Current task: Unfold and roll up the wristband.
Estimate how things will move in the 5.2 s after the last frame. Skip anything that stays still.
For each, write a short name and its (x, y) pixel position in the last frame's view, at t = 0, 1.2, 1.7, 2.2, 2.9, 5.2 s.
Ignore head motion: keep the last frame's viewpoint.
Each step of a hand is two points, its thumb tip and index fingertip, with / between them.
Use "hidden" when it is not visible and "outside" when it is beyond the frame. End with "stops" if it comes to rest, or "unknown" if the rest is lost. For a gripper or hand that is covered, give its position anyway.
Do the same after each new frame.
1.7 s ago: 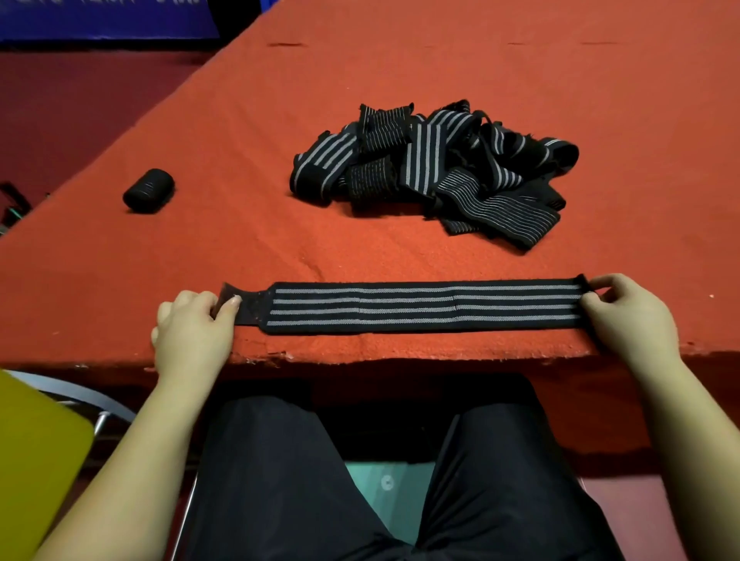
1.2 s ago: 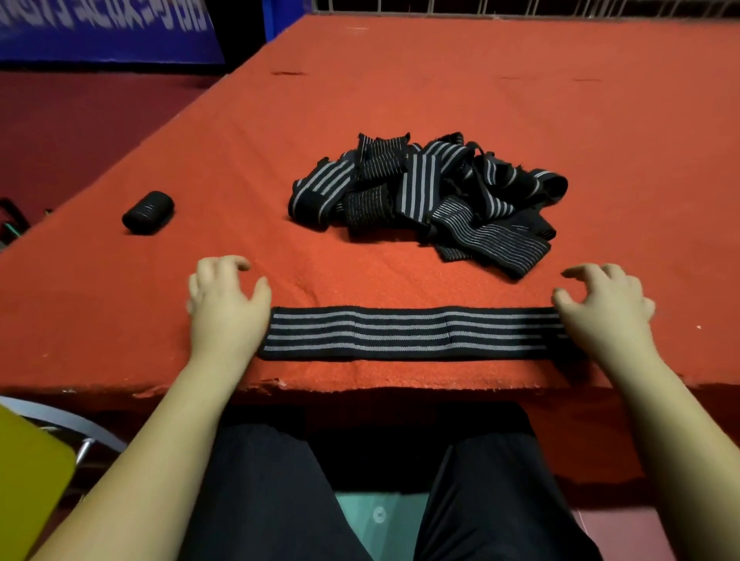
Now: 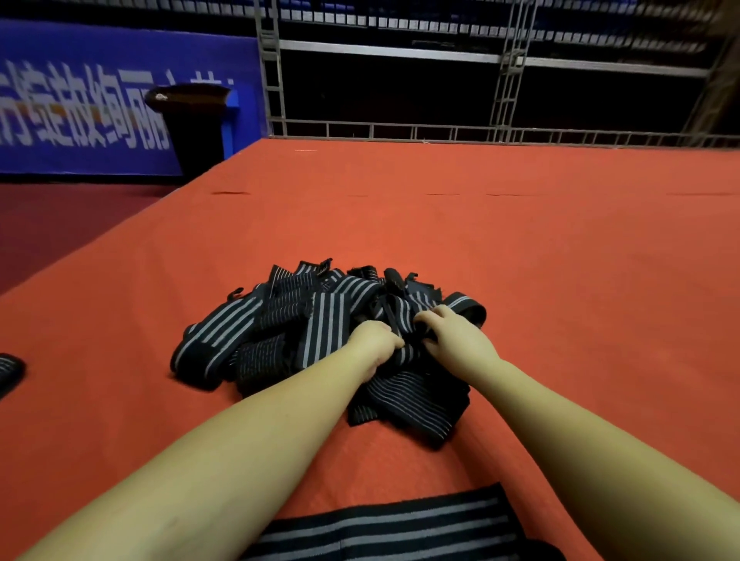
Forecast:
black wristband with wide grey stripes: (405, 322) (331, 302) (298, 315) (254, 307) (202, 355) (236, 444)
left hand: (404, 340)/(395, 336) (291, 240)/(302, 239) (231, 251)/(250, 247) (177, 248)/(191, 242) (163, 324)/(166, 337) (43, 365)/(46, 365)
right hand: (427, 338)/(416, 318) (385, 313)/(388, 283) (403, 303)/(400, 301) (331, 304)/(325, 330) (277, 366)/(271, 401) (417, 392)/(409, 392)

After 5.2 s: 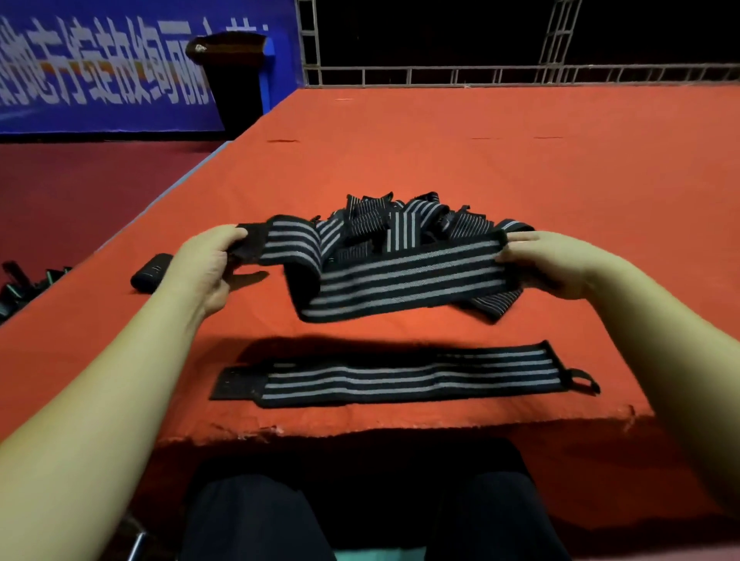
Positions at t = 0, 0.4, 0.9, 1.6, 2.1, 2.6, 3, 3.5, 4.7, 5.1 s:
black wristband with wide grey stripes: (399, 379) (399, 379) (399, 379) (399, 379) (399, 379) (385, 396) (389, 390) (404, 353) (412, 368) (395, 388)
black wristband with wide grey stripes: (370, 286) (400, 336) (399, 355) (401, 371) (392, 373) (385, 372) (389, 369) (400, 341) (413, 319) (392, 361)
left hand: (247, 230)/(253, 228) (247, 300)/(243, 298) (229, 334)/(243, 339) (220, 352)/(209, 388) (211, 362)/(203, 395) (206, 369)/(201, 390) (232, 346)/(221, 336) (458, 231)/(460, 231) (384, 187)/(412, 158) (370, 316)/(386, 290)
right hand: (493, 259)/(488, 257) (555, 284)/(551, 287) (565, 322)/(561, 326) (564, 352)/(562, 355) (552, 360)/(564, 369) (538, 358)/(560, 371) (531, 321)/(544, 325) (474, 221)/(477, 212) (433, 183)/(395, 163) (416, 295)/(378, 279)

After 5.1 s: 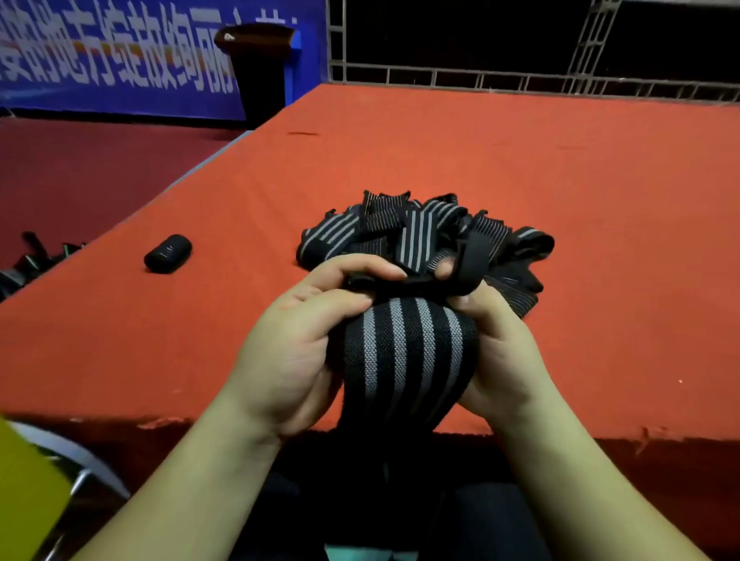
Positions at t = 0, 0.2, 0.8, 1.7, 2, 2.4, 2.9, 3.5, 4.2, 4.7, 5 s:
black wristband with wide grey stripes: (402, 387) (390, 406) (371, 372) (383, 401) (386, 403) (368, 394) (375, 395) (375, 404) (362, 398) (356, 381) (362, 391)
black wristband with wide grey stripes: (405, 359) (391, 384) (370, 414) (381, 443) (377, 446) (367, 439) (370, 439) (371, 446) (365, 442) (359, 432) (365, 441)
left hand: (385, 310)/(406, 283) (362, 360)/(382, 342) (369, 383)/(376, 367) (371, 428)/(378, 402) (359, 421)/(376, 416) (366, 399)/(358, 367) (373, 402)/(377, 381) (358, 425)/(376, 402) (363, 392)/(358, 385) (347, 379)/(345, 371) (362, 397)/(356, 379)
right hand: (436, 292)/(395, 274) (430, 334)/(389, 335) (411, 385)/(402, 389) (429, 436)/(414, 402) (424, 440)/(429, 423) (411, 392)/(394, 400) (403, 391)/(379, 376) (399, 416)/(392, 399) (385, 382)/(363, 361) (383, 392)/(351, 392) (395, 370)/(355, 375)

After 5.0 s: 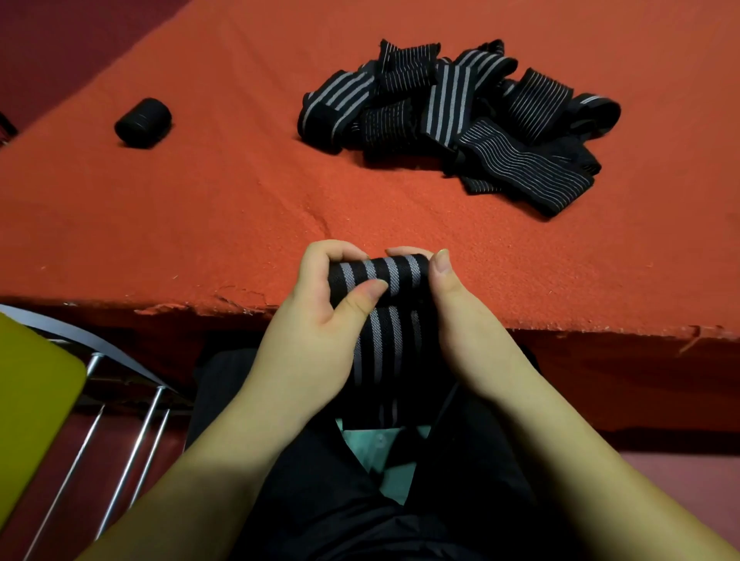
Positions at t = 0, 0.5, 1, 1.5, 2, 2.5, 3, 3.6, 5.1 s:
black wristband with wide grey stripes: (382, 278) (382, 267) (389, 270) (389, 277) (393, 272) (387, 277) (392, 269) stops
left hand: (384, 281)/(377, 258) (393, 293)/(383, 256) (386, 247)/(385, 248) (392, 297)/(405, 266) (382, 242)/(382, 257) (394, 297)/(397, 259) (382, 253)/(380, 245) (392, 280)/(396, 239) (357, 250)/(371, 237)
right hand: (428, 248)/(374, 258) (416, 258)/(394, 245) (413, 251)/(400, 236) (421, 249)/(392, 258) (417, 264)/(405, 235) (413, 243)/(376, 261) (416, 287)/(398, 237) (436, 226)/(376, 269) (410, 261)/(397, 238)

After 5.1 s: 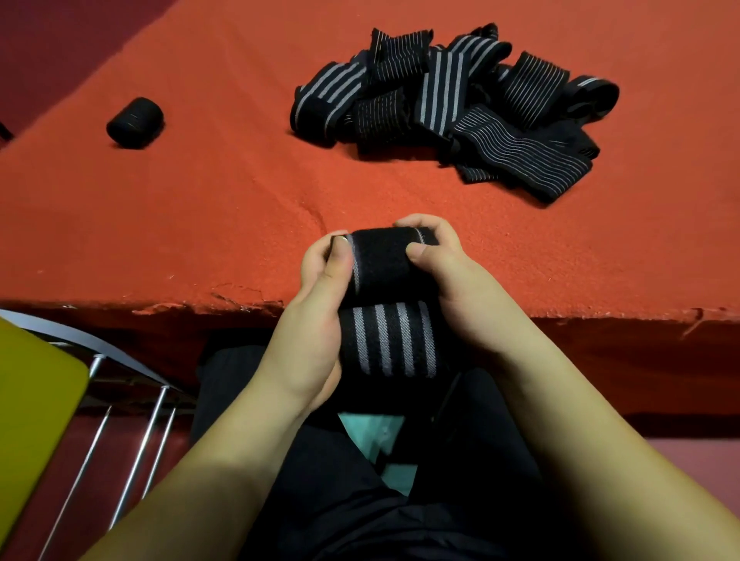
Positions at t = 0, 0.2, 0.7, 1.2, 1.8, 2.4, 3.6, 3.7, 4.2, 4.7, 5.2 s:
black wristband with wide grey stripes: (384, 263) (378, 268) (379, 259) (380, 261) (347, 246) (318, 223) (336, 256) (333, 249) (353, 232) (318, 179) (185, 109)
black wristband with wide grey stripes: (388, 330) (383, 333) (397, 333) (380, 326) (363, 301) (363, 265) (339, 248) (335, 243) (353, 232) (318, 179) (185, 109)
left hand: (349, 242)/(364, 230) (353, 245)/(372, 242) (380, 269)/(367, 227) (361, 260)/(360, 237) (339, 237)/(339, 239) (330, 243)/(284, 229) (353, 280)/(335, 236) (353, 270)/(322, 231) (377, 251)/(333, 216) (329, 211)/(294, 158) (207, 133)/(166, 104)
right hand: (404, 252)/(390, 229) (401, 263)/(389, 229) (414, 223)/(374, 261) (400, 242)/(381, 241) (377, 255)/(379, 241) (375, 276)/(386, 272) (398, 252)/(389, 248) (394, 249)/(379, 245) (378, 250)/(353, 248) (330, 171)/(312, 182) (196, 102)/(193, 121)

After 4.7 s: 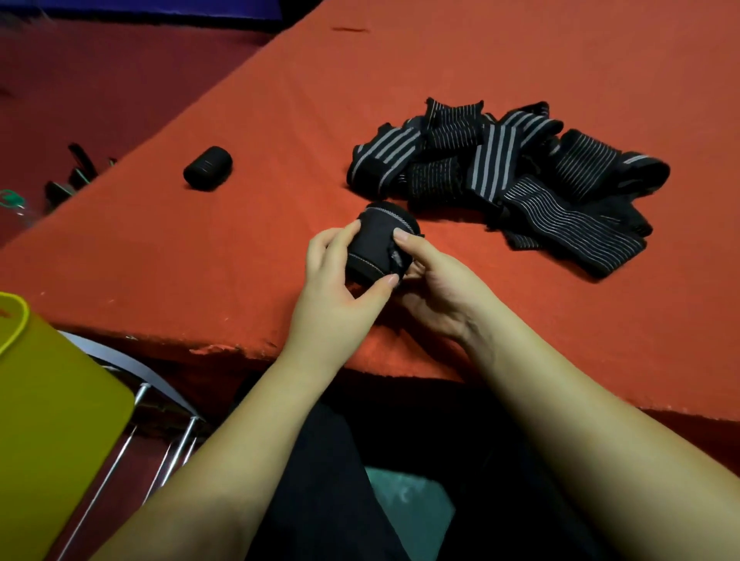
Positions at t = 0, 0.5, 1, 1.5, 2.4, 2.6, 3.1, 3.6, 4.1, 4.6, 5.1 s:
black wristband with wide grey stripes: (380, 244) (263, 168) (233, 161) (230, 160) (235, 164) stops
black wristband with wide grey stripes: (380, 244) (263, 168) (233, 161) (230, 160) (235, 164) stops
black wristband with thin pinstripes: (453, 125) (453, 125) (453, 125) (453, 125) (453, 125) (457, 124) (472, 81) (488, 119) (445, 148) (411, 210) (442, 287)
left hand: (389, 275)/(361, 223) (277, 188)/(244, 161) (239, 180)/(216, 168) (237, 188)/(223, 171) (446, 146)/(444, 142) (452, 128)/(445, 137) (448, 50)/(456, 81) outside/(490, 17) (405, 32)/(415, 43) (310, 131)/(307, 122) (301, 252)/(304, 260)
right hand: (392, 237)/(370, 243) (271, 161)/(266, 176) (241, 158)/(245, 167) (247, 157)/(255, 168) (490, 157)/(488, 152) (472, 135)/(490, 128) (501, 36)/(501, 48) (509, 60)/(501, 58) (493, 220)/(485, 213) (530, 287)/(511, 277) (608, 284)/(604, 293)

